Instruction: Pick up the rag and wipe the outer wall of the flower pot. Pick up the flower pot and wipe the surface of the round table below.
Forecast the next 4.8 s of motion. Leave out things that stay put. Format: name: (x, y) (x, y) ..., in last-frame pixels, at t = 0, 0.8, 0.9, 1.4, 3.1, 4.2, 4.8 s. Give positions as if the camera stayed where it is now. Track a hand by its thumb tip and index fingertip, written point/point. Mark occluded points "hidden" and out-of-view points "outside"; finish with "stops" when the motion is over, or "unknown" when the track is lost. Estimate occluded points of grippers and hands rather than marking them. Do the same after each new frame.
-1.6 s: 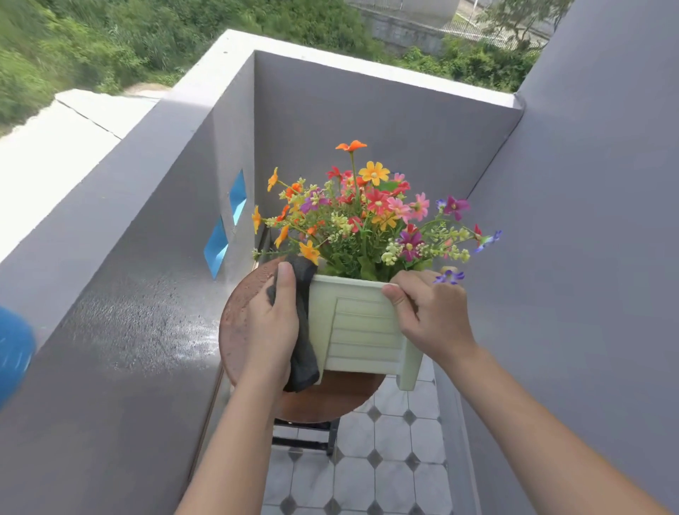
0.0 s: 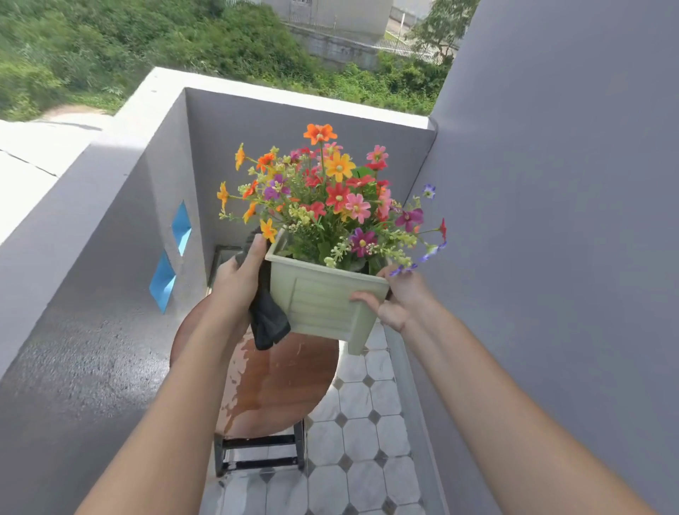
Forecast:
pale green flower pot with colorful flowers: (331, 260) (378, 244) (387, 244) (404, 247) (425, 255) (407, 258) (408, 246)
dark gray and yellow rag: (265, 303) (259, 360) (263, 355) (273, 373) (304, 301) (219, 367) (260, 373)
left hand: (262, 231)/(272, 251) (292, 419)/(283, 408) (303, 381)/(285, 385) (306, 386)/(302, 365) (330, 306)/(324, 282) (251, 353)/(200, 351) (263, 333)/(252, 351)
right hand: (369, 276)/(376, 272) (390, 291)/(422, 267) (397, 290)/(433, 269) (411, 290)/(446, 275) (418, 301)/(455, 292) (403, 304)/(439, 292) (404, 292)/(440, 280)

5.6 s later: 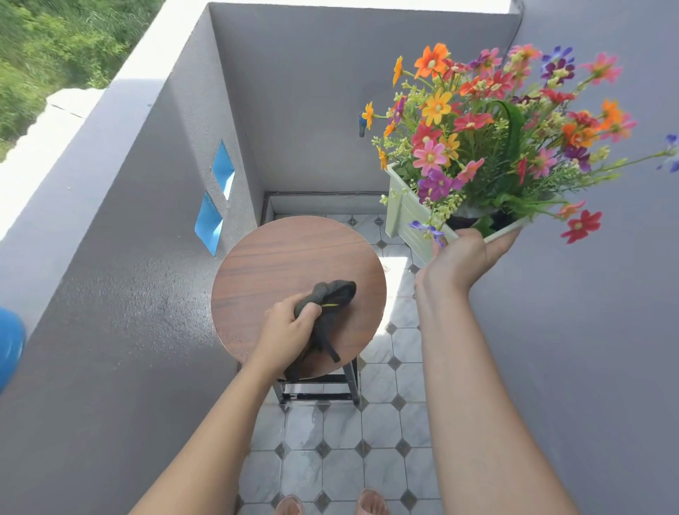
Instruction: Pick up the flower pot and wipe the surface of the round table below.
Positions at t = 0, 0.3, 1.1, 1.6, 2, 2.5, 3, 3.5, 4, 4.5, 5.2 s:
pale green flower pot with colorful flowers: (465, 176) (462, 179) (462, 193) (474, 191) (475, 193) (464, 194) (464, 201) (468, 197) (469, 198) (476, 199) (425, 202)
dark gray and yellow rag: (321, 319) (322, 330) (301, 357) (341, 332) (298, 379) (236, 315) (288, 308) (278, 358) (231, 265) (352, 312) (217, 431)
left hand: (313, 303)/(324, 296) (293, 304)/(310, 290) (314, 358)/(322, 328) (362, 355)/(366, 315) (311, 398)/(322, 370) (247, 316)/(241, 293) (307, 306)/(304, 280) (305, 368)/(303, 345) (257, 254)/(249, 235) (375, 340)/(393, 325) (199, 407)/(205, 406)
right hand: (458, 243)/(512, 225) (458, 246)/(512, 228) (461, 260)/(513, 243) (473, 261)/(527, 244) (471, 260)/(525, 242) (458, 265)/(515, 244) (459, 271)/(512, 250) (459, 268)/(514, 249) (462, 263)/(516, 243) (472, 267)/(526, 245) (431, 278)/(478, 241)

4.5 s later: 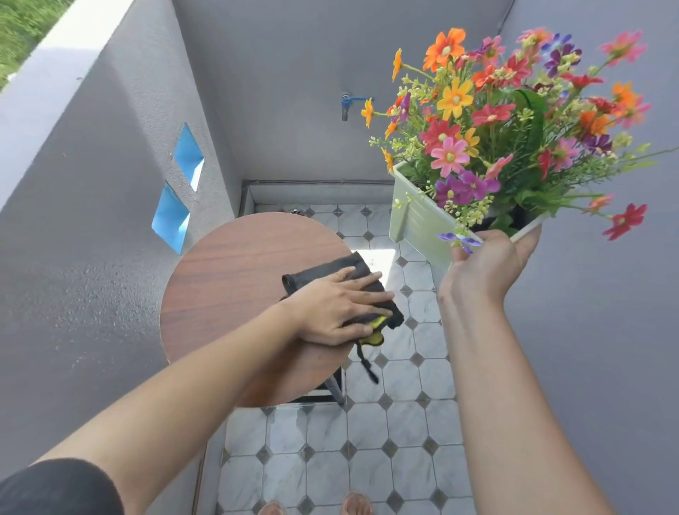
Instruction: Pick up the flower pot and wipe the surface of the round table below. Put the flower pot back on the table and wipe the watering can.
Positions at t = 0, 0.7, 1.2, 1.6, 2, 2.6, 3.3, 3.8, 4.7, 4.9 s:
pale green flower pot with colorful flowers: (475, 175) (403, 190) (210, 296) (209, 352) (235, 335) (196, 276) stops
dark gray and yellow rag: (345, 295) (197, 427) (160, 336) (176, 354) (184, 353) (101, 479) hidden hidden hidden hidden
left hand: (370, 325)/(387, 309) (175, 401)/(184, 400) (142, 280)/(154, 287) (181, 304)/(182, 313) (183, 306)/(186, 311) (91, 423)/(117, 388) unknown
right hand: (474, 244)/(532, 220) (432, 256)/(483, 215) (312, 297)/(330, 254) (319, 297)/(310, 302) (339, 284)/(326, 266) (114, 400)/(139, 361) unknown

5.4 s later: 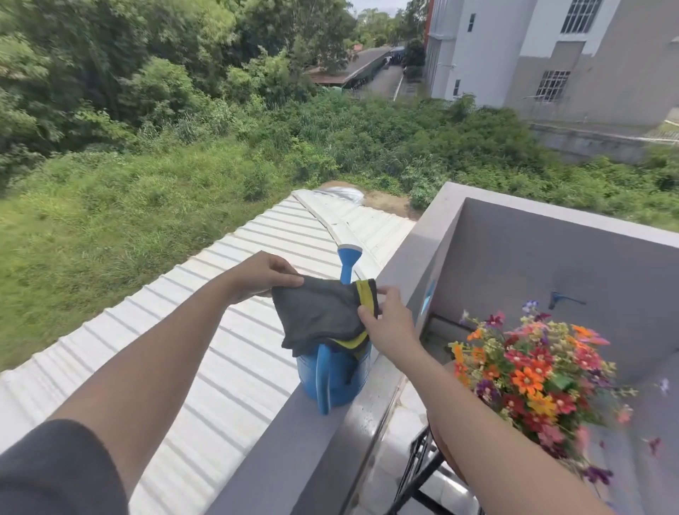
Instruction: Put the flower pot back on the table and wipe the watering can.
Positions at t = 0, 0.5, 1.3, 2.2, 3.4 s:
dark gray and yellow rag: (324, 313) (327, 325) (320, 317) outside outside
blue watering can: (333, 370) (333, 370) (322, 360) (665, 270) outside
left hand: (305, 286)/(301, 287) (320, 286)/(310, 308) (327, 306)/(299, 314) outside/(668, 191) outside
right hand: (361, 303)/(373, 291) (346, 313)/(354, 294) (333, 332)/(348, 306) outside outside

